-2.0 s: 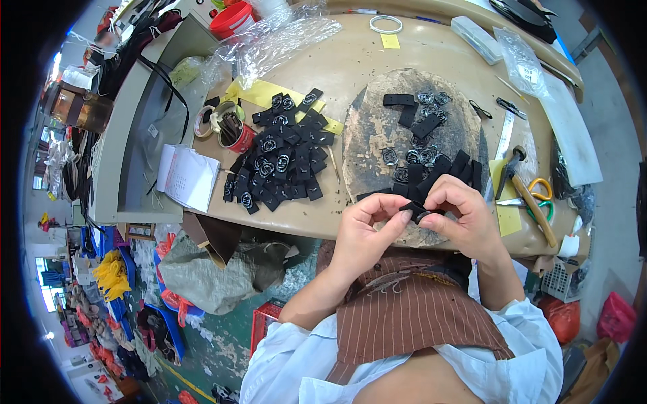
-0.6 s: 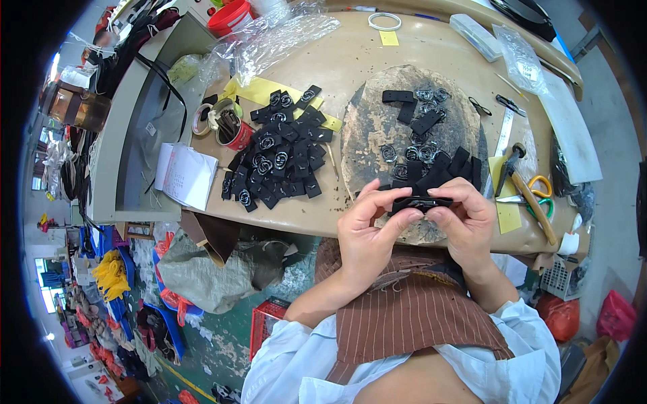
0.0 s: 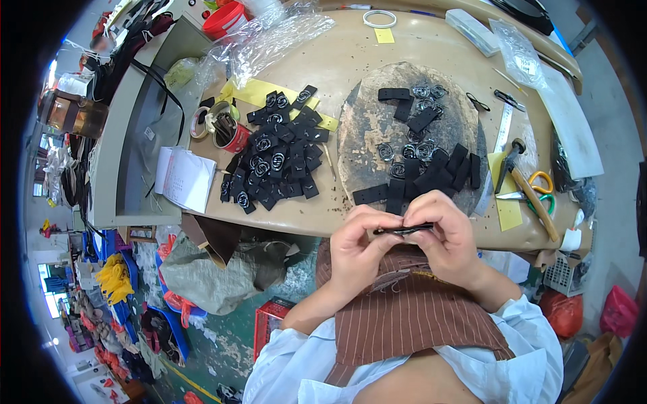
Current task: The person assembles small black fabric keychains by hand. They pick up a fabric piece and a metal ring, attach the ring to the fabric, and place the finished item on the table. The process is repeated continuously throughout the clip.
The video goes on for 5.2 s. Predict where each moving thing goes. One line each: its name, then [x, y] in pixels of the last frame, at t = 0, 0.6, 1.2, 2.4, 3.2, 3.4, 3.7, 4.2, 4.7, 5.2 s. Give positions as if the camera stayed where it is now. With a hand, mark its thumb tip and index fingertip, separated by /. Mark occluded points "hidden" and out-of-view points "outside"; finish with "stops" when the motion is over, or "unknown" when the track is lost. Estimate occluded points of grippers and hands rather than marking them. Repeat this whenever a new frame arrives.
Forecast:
black fabric strip with metal ring: [403, 229] [293, 159] [297, 158] [297, 158] [297, 158] [297, 158] [297, 158] [297, 158] [317, 156] [345, 153]
metal ring ornament: [409, 150] [409, 150] [406, 205] [397, 196] [390, 207] [390, 230] [389, 229] [394, 233] [423, 213] [418, 211]
left hand: [401, 237]/[395, 221] [296, 161]/[286, 149] [410, 202]/[417, 188] [393, 193]/[390, 188] [386, 205]/[387, 188] [389, 220]/[388, 192] [392, 221]/[389, 197] [394, 223]/[396, 205] [319, 166]/[315, 156] [325, 156]/[326, 150]
right hand: [409, 234]/[411, 222] [408, 155]/[413, 139] [425, 209]/[411, 197] [403, 212]/[408, 180] [404, 222]/[401, 191] [411, 235]/[395, 215] [403, 219]/[406, 210] [405, 244]/[398, 221] [435, 211]/[431, 202] [424, 206]/[420, 174]

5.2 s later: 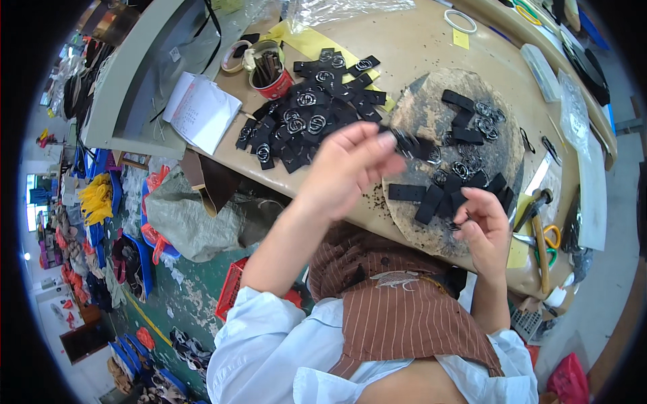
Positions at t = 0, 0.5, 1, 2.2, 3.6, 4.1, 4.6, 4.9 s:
black fabric strip with metal ring: [408, 144] [445, 220] [405, 175] [344, 113] stops
metal ring ornament: [458, 229] [451, 249] [445, 225] [450, 244] [447, 238] [449, 235] [438, 225] [444, 218]
black fabric strip: [406, 192] [406, 192] [406, 192] [453, 219] [447, 231] [450, 233] [439, 225] [446, 217]
left hand: [383, 138]/[385, 132] [431, 209]/[434, 212] [384, 168]/[386, 167] [439, 222]/[446, 199] [430, 229]/[440, 216] [438, 241]/[449, 221] [434, 237]/[435, 212] [435, 225]/[433, 202]
right hand: [460, 224]/[465, 191] [450, 225]/[447, 228] [448, 227]/[450, 207] [455, 248]/[464, 243] [453, 240]/[455, 230] [454, 235]/[457, 216] [450, 230]/[454, 217] [450, 224]/[455, 209]

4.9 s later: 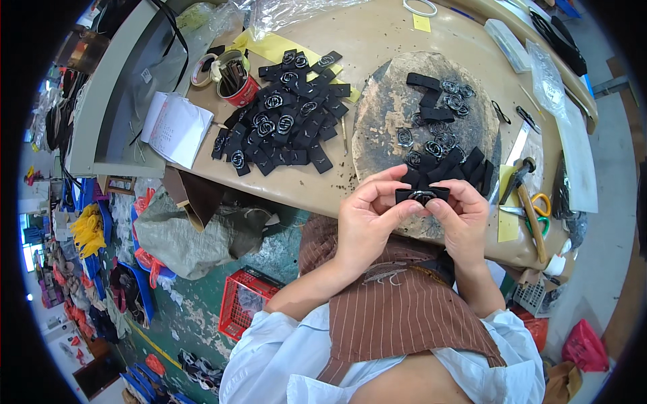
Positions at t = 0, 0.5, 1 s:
metal ring ornament: [423, 197] [430, 221] [420, 212]
black fabric strip: [423, 194] [430, 218] [421, 209]
left hand: [414, 204]/[408, 182] [417, 227]/[419, 215] [409, 222]/[409, 208]
right hand: [429, 202]/[432, 186] [429, 228]/[440, 209] [424, 221]/[429, 209]

